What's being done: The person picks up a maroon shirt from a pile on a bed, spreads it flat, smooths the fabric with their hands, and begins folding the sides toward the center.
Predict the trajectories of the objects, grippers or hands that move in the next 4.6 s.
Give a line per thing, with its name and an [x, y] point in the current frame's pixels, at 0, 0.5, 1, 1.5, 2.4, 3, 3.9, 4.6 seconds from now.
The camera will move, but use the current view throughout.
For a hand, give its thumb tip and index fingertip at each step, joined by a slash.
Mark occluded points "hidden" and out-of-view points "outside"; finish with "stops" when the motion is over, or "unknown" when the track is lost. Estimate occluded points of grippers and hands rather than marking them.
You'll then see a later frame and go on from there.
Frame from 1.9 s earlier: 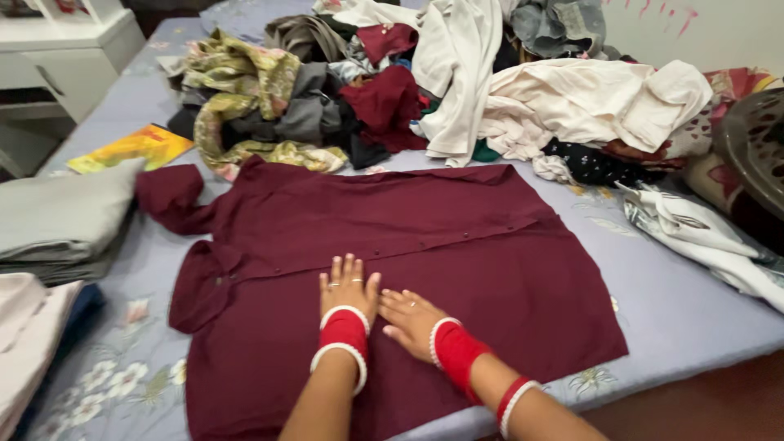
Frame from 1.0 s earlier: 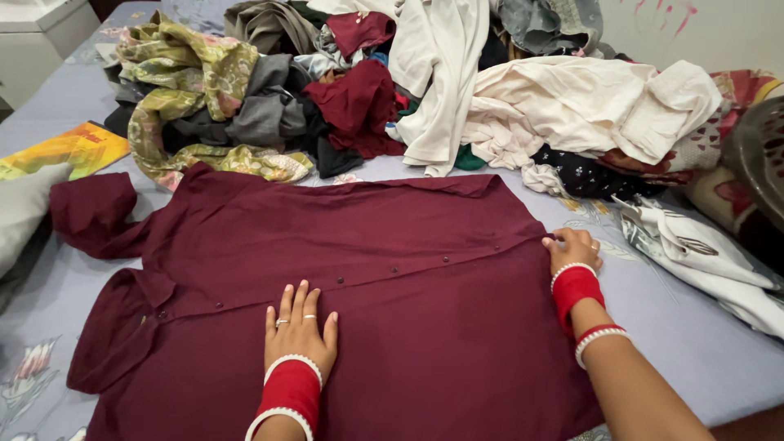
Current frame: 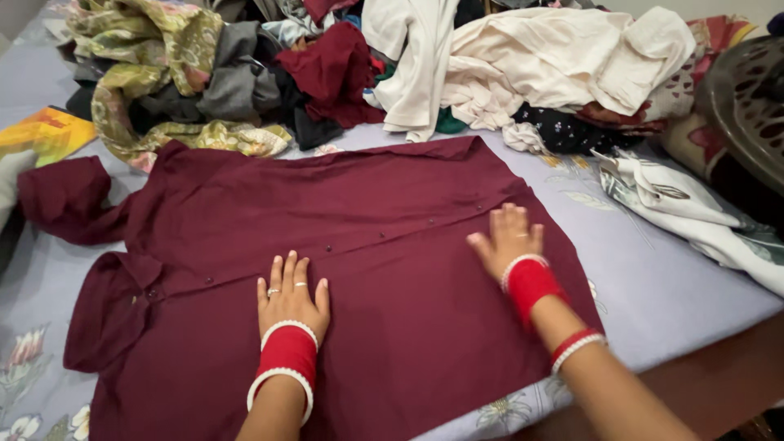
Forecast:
left hand: [323, 281]/[300, 257] [321, 286]/[299, 261] [337, 312]/[301, 281] [338, 326]/[302, 292] [339, 343]/[299, 307] [327, 340]/[303, 310] [348, 359]/[328, 306] [325, 348]/[328, 332]
right hand: [471, 236]/[499, 206] [520, 258]/[536, 229] [548, 265]/[555, 243] [611, 248]/[613, 254] [532, 288]/[550, 271] [535, 305]/[556, 271] [294, 360]/[322, 317] [290, 386]/[277, 332]

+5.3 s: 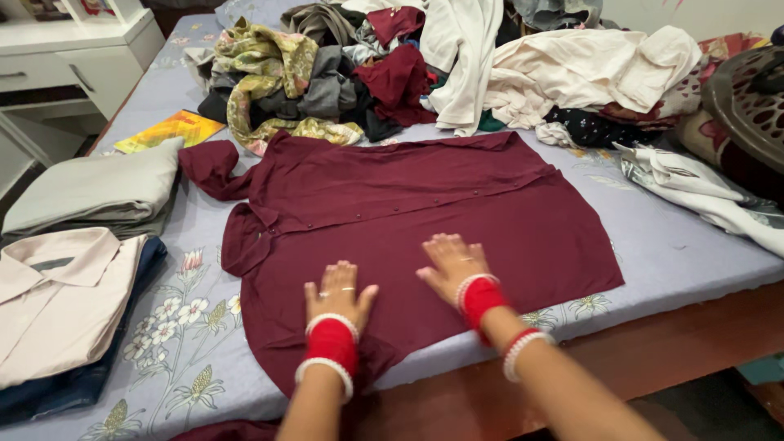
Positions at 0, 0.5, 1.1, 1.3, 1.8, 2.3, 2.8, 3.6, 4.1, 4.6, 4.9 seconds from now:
maroon button-up shirt: [403, 218] [403, 218] [403, 218] [403, 218] [403, 218] [401, 217] [407, 289] [402, 271] stops
left hand: [373, 289]/[349, 263] [339, 288]/[325, 263] [308, 274]/[277, 256] [306, 274]/[275, 253] [297, 273]/[278, 259] [258, 290]/[240, 268] [234, 400]/[234, 368] [292, 272]/[260, 251] [379, 221]/[364, 202] [367, 207]/[350, 187] [364, 207]/[347, 188]
right hand: [424, 273]/[431, 245] [393, 281]/[401, 242] [396, 254]/[396, 226] [494, 231]/[495, 210] [560, 227]/[574, 209] [581, 232]/[567, 217] [631, 318]/[604, 292] [500, 240]/[501, 216] [473, 248]/[463, 220] [416, 235]/[405, 212] [487, 186]/[483, 169]

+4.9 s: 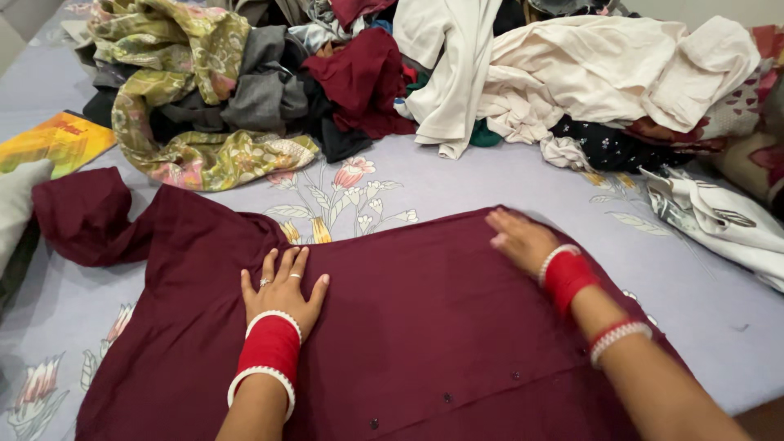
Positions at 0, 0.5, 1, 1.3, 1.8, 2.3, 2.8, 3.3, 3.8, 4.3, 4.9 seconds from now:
left hand: [325, 279]/[302, 248] [325, 278]/[304, 246] [424, 306]/[378, 264] [609, 355]/[604, 325] [584, 307]/[571, 312] [648, 399]/[631, 333] [530, 354]/[504, 299] [537, 355]/[506, 291] [539, 339]/[510, 278] [528, 233]/[505, 199] [571, 300]/[562, 263]
right hand: [492, 237]/[485, 212] [502, 309]/[494, 267] [566, 266]/[558, 237] [562, 266]/[551, 237] [633, 322]/[611, 275] [633, 300]/[627, 283] [570, 348]/[550, 332] [547, 324]/[525, 293] [576, 328]/[573, 311] [572, 319]/[586, 318] [581, 309]/[587, 295]

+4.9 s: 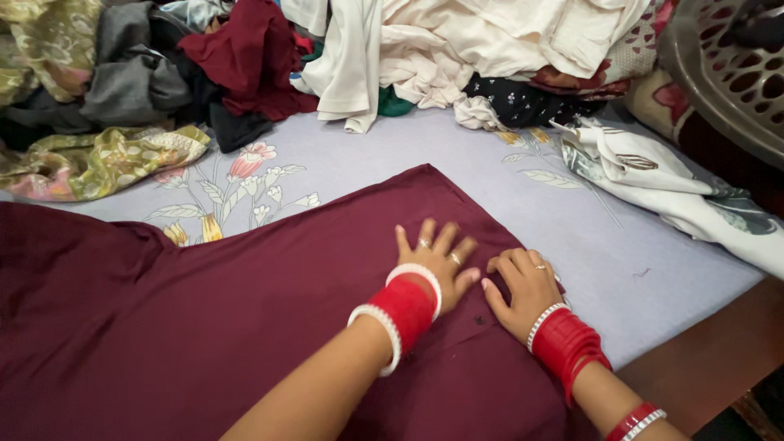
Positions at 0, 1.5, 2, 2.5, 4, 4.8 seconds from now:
left hand: [478, 276]/[471, 238] [365, 355]/[354, 302] [140, 373]/[98, 339] [151, 366]/[120, 331] outside outside
right hand: [486, 284]/[492, 269] [486, 274]/[475, 244] [388, 298]/[395, 246] [394, 222]/[399, 193] outside/[76, 433] outside

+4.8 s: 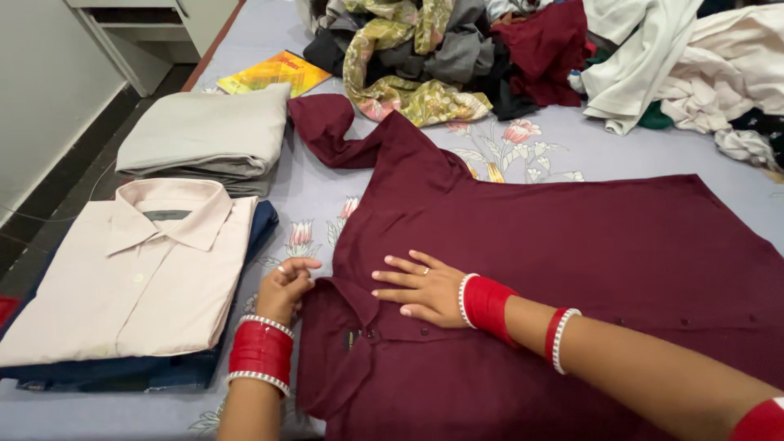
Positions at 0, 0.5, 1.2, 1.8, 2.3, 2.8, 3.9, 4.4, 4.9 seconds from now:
left hand: [311, 281]/[315, 266] [299, 262]/[304, 257] [404, 235]/[372, 210] [408, 237]/[372, 214] [487, 235]/[463, 207] [483, 217]/[455, 188] [470, 232]/[448, 204] [509, 308]/[477, 265] [457, 294]/[406, 263]
right hand: [404, 309]/[376, 291] [364, 288]/[327, 261] [387, 228]/[375, 202] [624, 242]/[632, 212] [561, 260]/[560, 229] [614, 229]/[639, 193] [690, 246]/[716, 221] [497, 298]/[496, 256] [658, 289]/[676, 258]

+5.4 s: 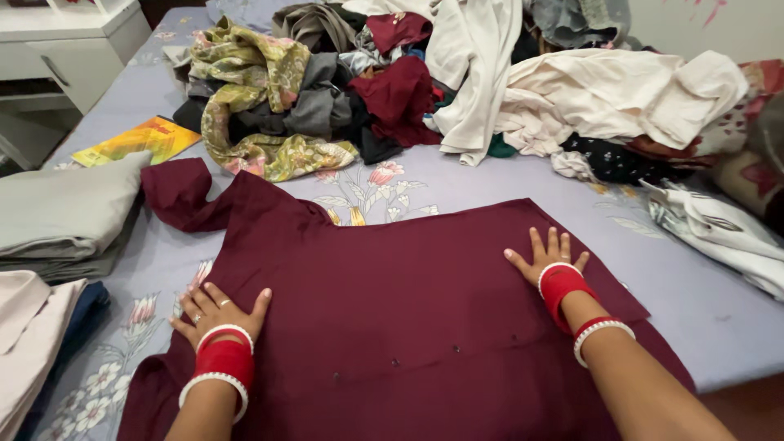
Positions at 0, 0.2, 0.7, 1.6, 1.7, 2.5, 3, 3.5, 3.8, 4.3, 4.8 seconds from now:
maroon button-up shirt: [398, 358] [401, 360] [401, 363] [414, 410] [421, 377] [341, 119] [393, 298] [348, 160] [344, 40] [355, 203] [363, 251]
left hand: [267, 293]/[202, 283] [264, 284]/[200, 276] [222, 307]/[207, 287] [218, 407]/[202, 388] [211, 356]/[189, 328] [74, 92]/[36, 45] [238, 378]/[213, 370] [148, 174]/[155, 152] [180, 107]/[149, 91] [149, 237]/[159, 223] [225, 351]/[199, 323]
right hand: [506, 253]/[536, 227] [505, 244]/[550, 214] [564, 277]/[558, 261] [564, 270]/[551, 239] [578, 227]/[572, 191] [592, 54]/[594, 18] [526, 161]/[520, 137] [524, 82]/[523, 60] [539, 35]/[540, 16] [554, 208]/[544, 198] [522, 283]/[506, 274]

